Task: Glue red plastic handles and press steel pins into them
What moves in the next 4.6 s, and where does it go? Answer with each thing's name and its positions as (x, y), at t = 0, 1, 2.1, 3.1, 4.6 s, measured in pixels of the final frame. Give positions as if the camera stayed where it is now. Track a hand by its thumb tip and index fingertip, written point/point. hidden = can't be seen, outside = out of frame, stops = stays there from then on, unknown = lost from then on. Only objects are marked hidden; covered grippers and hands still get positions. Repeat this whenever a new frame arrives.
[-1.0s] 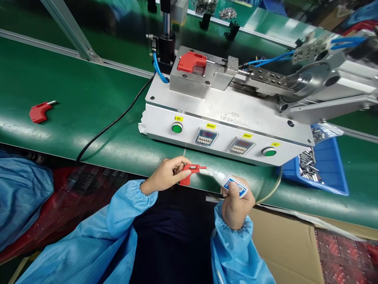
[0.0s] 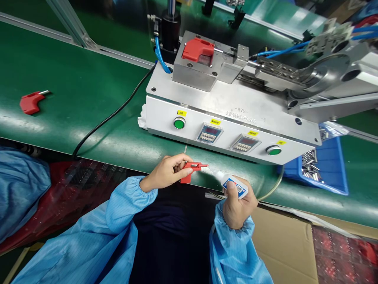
white glue bottle with blue label: (234, 185) (242, 186) (238, 180) stops
red plastic handle: (190, 170) (188, 169) (192, 179) (194, 178) (196, 172)
steel pin: hidden hidden hidden outside (230, 41)
left hand: (191, 167)/(192, 165) (191, 167)/(193, 163) (193, 175)/(190, 168) (195, 174)/(194, 170) (197, 171)/(199, 169)
right hand: (229, 179)/(225, 179) (240, 181)/(235, 179) (318, 153)/(322, 145) outside (239, 44)/(226, 44)

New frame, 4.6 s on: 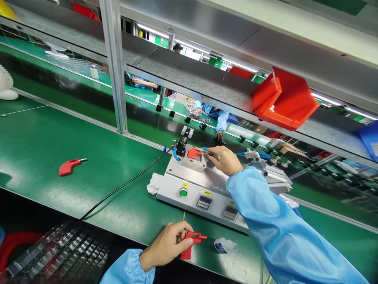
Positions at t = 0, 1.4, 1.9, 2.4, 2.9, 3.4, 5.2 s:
red plastic handle: (194, 153) (223, 187) stops
red plastic handle: (190, 242) (199, 154) (198, 153) (197, 159) stops
left hand: (190, 240)/(192, 238) (195, 150)/(199, 149) (194, 150)/(195, 152) (183, 200)/(185, 196) (182, 193)/(181, 194) (220, 196)/(220, 185) (110, 171)/(111, 172)
right hand: (209, 155)/(203, 153) (234, 196)/(229, 190) (255, 211)/(245, 206) (257, 222)/(248, 221) (254, 220)/(252, 220) (248, 224)/(252, 214) (236, 218)/(249, 211)

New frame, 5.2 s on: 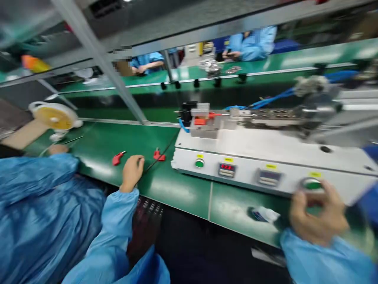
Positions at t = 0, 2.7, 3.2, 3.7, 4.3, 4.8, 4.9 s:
white glue bottle with blue label: (262, 214) (262, 214) (262, 214) (262, 214) (250, 219) (240, 226) (243, 224)
red plastic handle: hidden hidden outside (219, 227) (214, 207) stops

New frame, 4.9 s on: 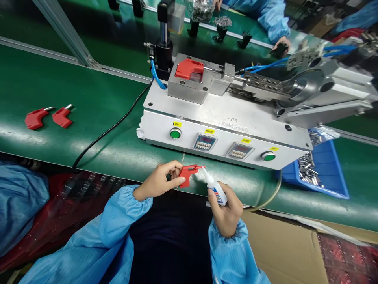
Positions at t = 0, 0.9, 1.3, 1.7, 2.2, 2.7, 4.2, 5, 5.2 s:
white glue bottle with blue label: (216, 191) (215, 192) (215, 192) (215, 191) (226, 186) (224, 181) (231, 184) stops
red plastic handle: (187, 174) (187, 175) (187, 174) (187, 174) (186, 172) (184, 171) (188, 183) (192, 175) (191, 176)
steel pin: hidden hidden hidden hidden hidden hidden outside (240, 55) (220, 64)
left hand: (185, 177)/(185, 173) (186, 177)/(185, 175) (185, 176)/(184, 175) (186, 177)/(184, 176) (184, 175)/(183, 173) (184, 173)/(186, 163) (189, 183)/(186, 171) (190, 176)/(195, 167) (189, 177)/(195, 167)
right hand: (210, 187)/(210, 184) (209, 188)/(210, 183) (209, 187)/(209, 183) (209, 187)/(209, 183) (222, 183)/(219, 183) (220, 181)/(224, 174) outside/(377, 165) (234, 55)/(248, 62) (217, 61)/(229, 64)

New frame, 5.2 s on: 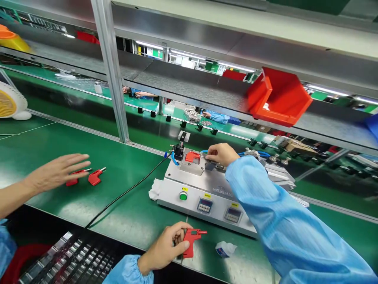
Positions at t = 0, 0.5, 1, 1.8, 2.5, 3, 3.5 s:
red plastic handle: (192, 157) (192, 157) (191, 156) (191, 151) (219, 185) stops
red plastic handle: (190, 240) (190, 239) (191, 239) (190, 240) (193, 170) (198, 158) (192, 160)
left hand: (188, 241)/(193, 231) (188, 242)/(193, 231) (188, 240)/(192, 230) (188, 241)/(191, 230) (190, 169)/(191, 164) (194, 159)/(192, 158) (182, 196)/(183, 193)
right hand: (202, 155)/(208, 157) (202, 155)/(203, 158) (195, 155)/(193, 156) (197, 149)/(194, 151) (226, 187)/(225, 177) (228, 190)/(225, 182) (256, 221)/(253, 212)

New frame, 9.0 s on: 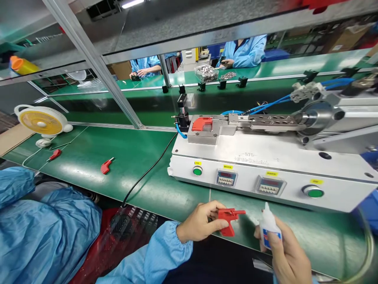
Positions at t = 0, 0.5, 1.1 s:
white glue bottle with blue label: (270, 229) (273, 231) (276, 249)
red plastic handle: (227, 219) (227, 227) (220, 223)
left hand: (231, 222)/(227, 214) (227, 226)/(221, 223) (222, 223)/(218, 224)
right hand: (267, 226)/(257, 213) (279, 226)/(262, 213) (265, 240)/(262, 236)

